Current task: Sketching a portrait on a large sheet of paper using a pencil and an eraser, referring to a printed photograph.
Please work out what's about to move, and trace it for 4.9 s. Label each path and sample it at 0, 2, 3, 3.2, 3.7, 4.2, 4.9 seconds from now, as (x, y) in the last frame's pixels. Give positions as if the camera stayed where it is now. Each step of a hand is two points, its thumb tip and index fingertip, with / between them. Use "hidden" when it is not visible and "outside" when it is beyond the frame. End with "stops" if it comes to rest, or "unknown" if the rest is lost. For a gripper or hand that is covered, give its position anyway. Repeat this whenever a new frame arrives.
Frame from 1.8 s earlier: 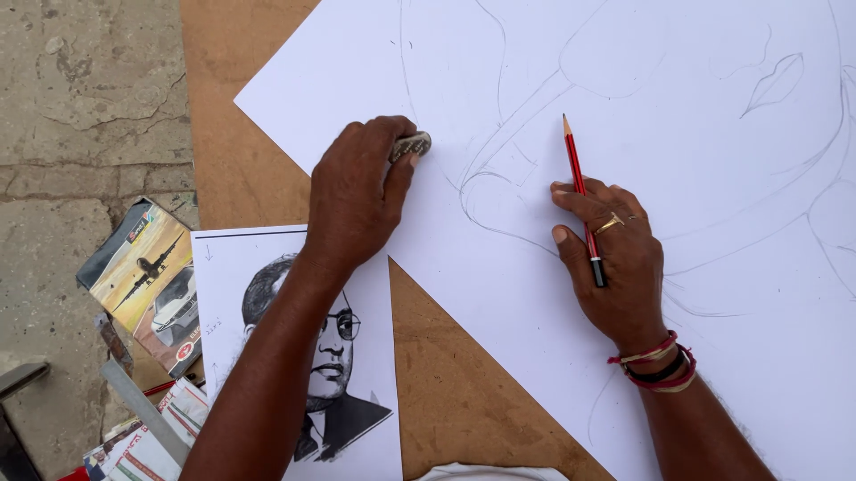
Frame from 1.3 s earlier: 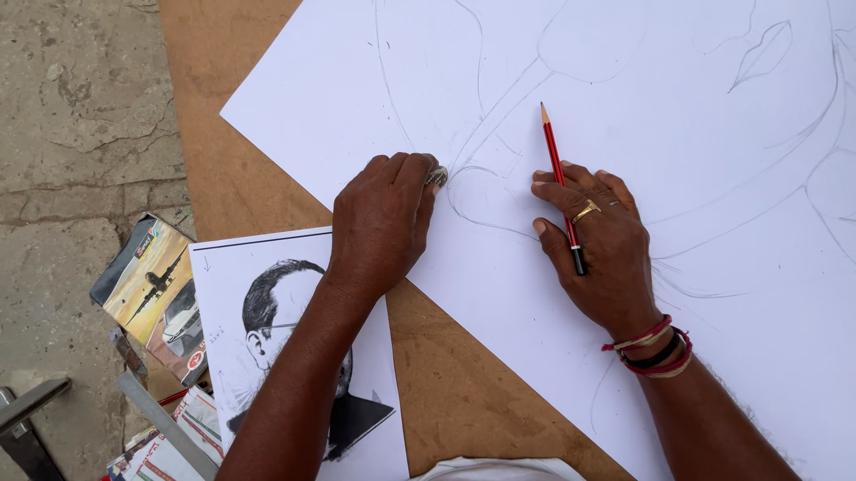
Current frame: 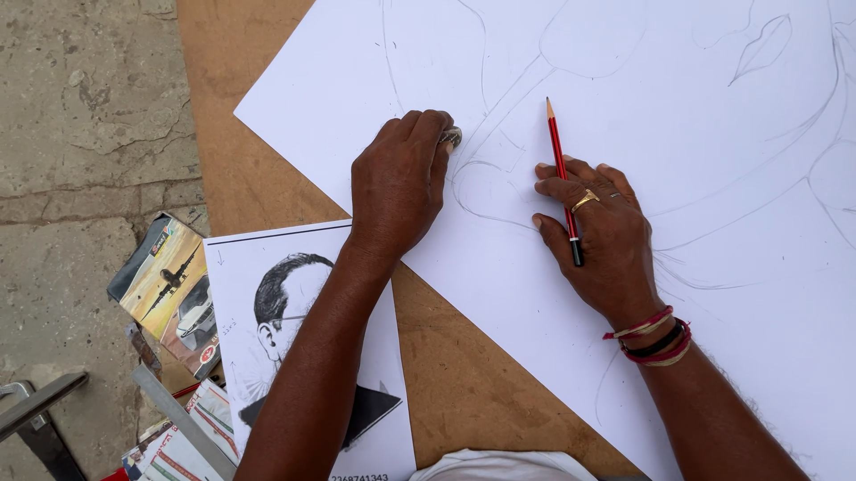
red and black pencil: (563, 182) hidden (753, 355) (708, 386) (647, 206) (551, 3) outside
worn grey eraser: (449, 138) (483, 290) (349, 273) (351, 292) (359, 316) (362, 291) (382, 270)
large white sketch sheet: (698, 114) hidden (591, 77) (594, 105) (594, 142) stops
left hand: (445, 147)/(441, 133) (480, 295)/(488, 279) (345, 281)/(351, 259) (352, 294)/(353, 277) (361, 321)/(361, 305) (365, 299)/(362, 284) (382, 276)/(379, 261)

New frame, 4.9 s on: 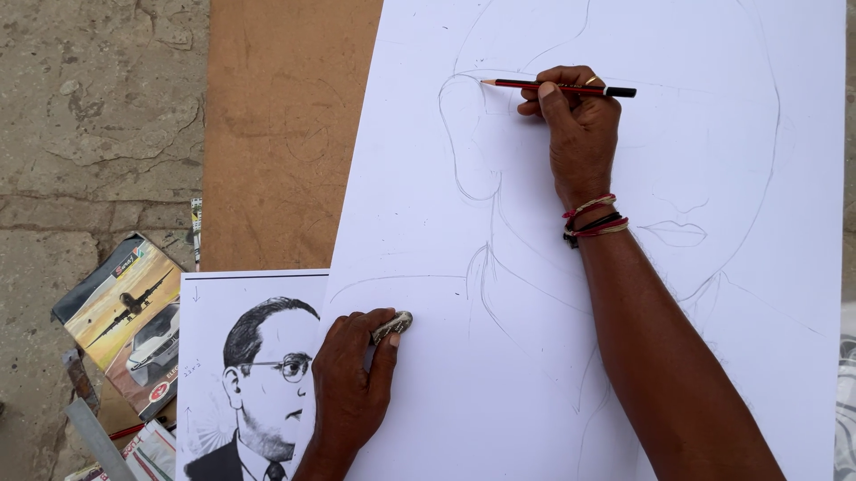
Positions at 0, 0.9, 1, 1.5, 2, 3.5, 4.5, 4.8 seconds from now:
red and black pencil: (559, 88) (594, 96) (591, 99) (586, 107) (582, 109) (565, 104) (575, 133) (584, 133)
worn grey eraser: (392, 326) (488, 90) (491, 95) (493, 111) (501, 109) (451, 171) stops
left hand: (391, 333)/(390, 317) (485, 94)/(481, 84) (489, 99)/(484, 90) (491, 112)/(486, 102) (492, 108)/(493, 103) (454, 174)/(450, 161) stops
right hand: (546, 85)/(539, 82) (581, 85)/(570, 69) (578, 86)/(569, 70) (573, 93)/(563, 81) (568, 97)/(556, 87) (547, 95)/(537, 95) (557, 124)/(547, 121) (566, 124)/(556, 122)

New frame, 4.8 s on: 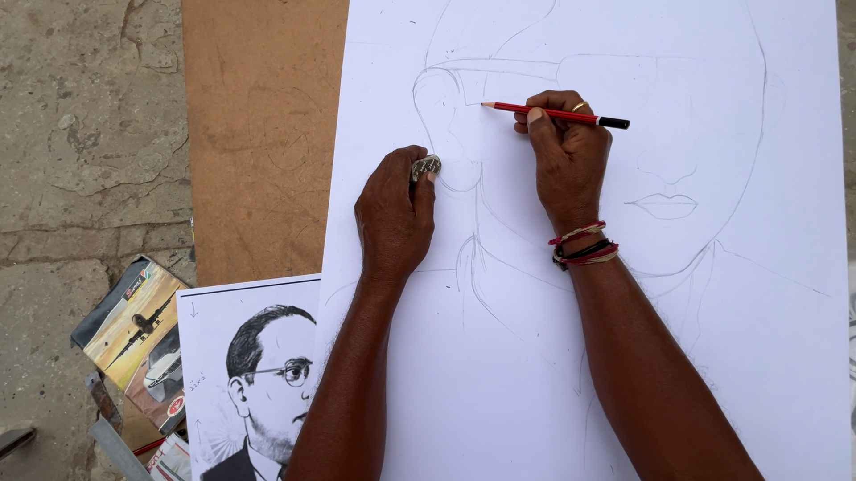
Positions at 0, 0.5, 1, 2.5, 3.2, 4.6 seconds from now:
red and black pencil: (555, 114) (559, 113) (559, 81) (479, 105) (521, 62) hidden
worn grey eraser: (425, 167) (426, 168) (423, 167) (433, 217) (434, 235) (323, 395)
left hand: (427, 173)/(422, 156) (428, 173)/(423, 159) (428, 172)/(421, 158) (435, 222)/(433, 206) (435, 240)/(433, 223) (324, 407)/(323, 387)
right hand: (536, 107)/(526, 106) (539, 105)/(529, 104) (540, 74)/(531, 74) (473, 116)/(491, 75) (512, 54)/(510, 52) (375, 255)/(365, 223)

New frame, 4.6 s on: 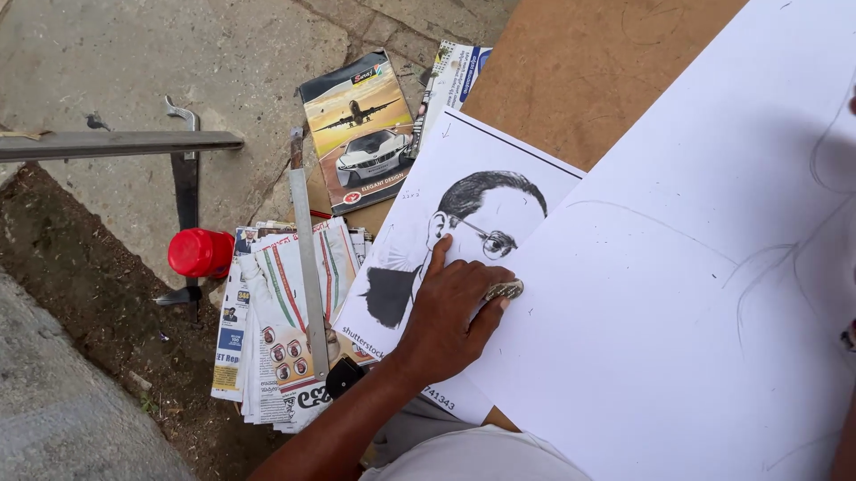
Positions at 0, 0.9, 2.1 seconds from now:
red and black pencil: hidden (511, 229) (548, 207)
worn grey eraser: (503, 290) (495, 288) (483, 290)
left hand: (498, 301)/(507, 283) (492, 297)/(502, 279) (481, 295)/(489, 278)
right hand: (767, 201)/(731, 157) (497, 235)/(496, 218) (550, 204)/(552, 187)

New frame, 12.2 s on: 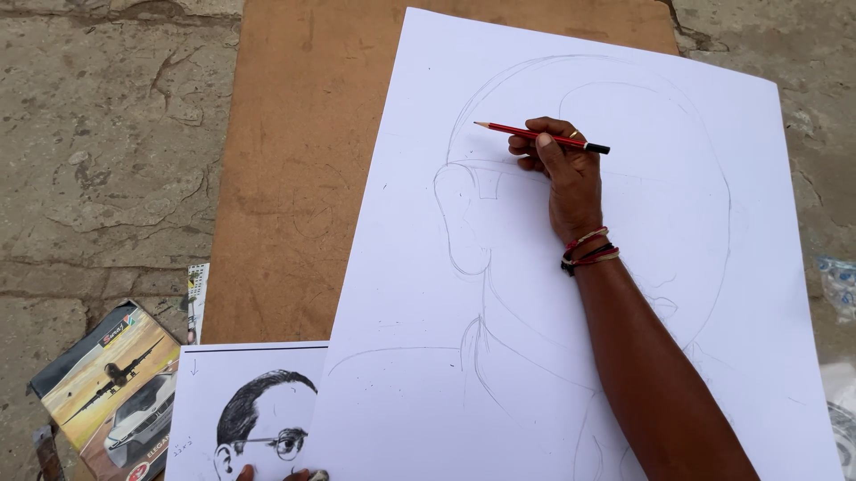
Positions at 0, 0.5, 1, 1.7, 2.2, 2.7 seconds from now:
red and black pencil: (542, 136) (599, 228) (576, 234) (548, 240) (559, 230) (562, 235)
worn grey eraser: hidden (382, 444) (397, 457) (396, 320) (478, 92) (457, 135)
right hand: (535, 138)/(526, 133) (571, 239)/(572, 221) unknown

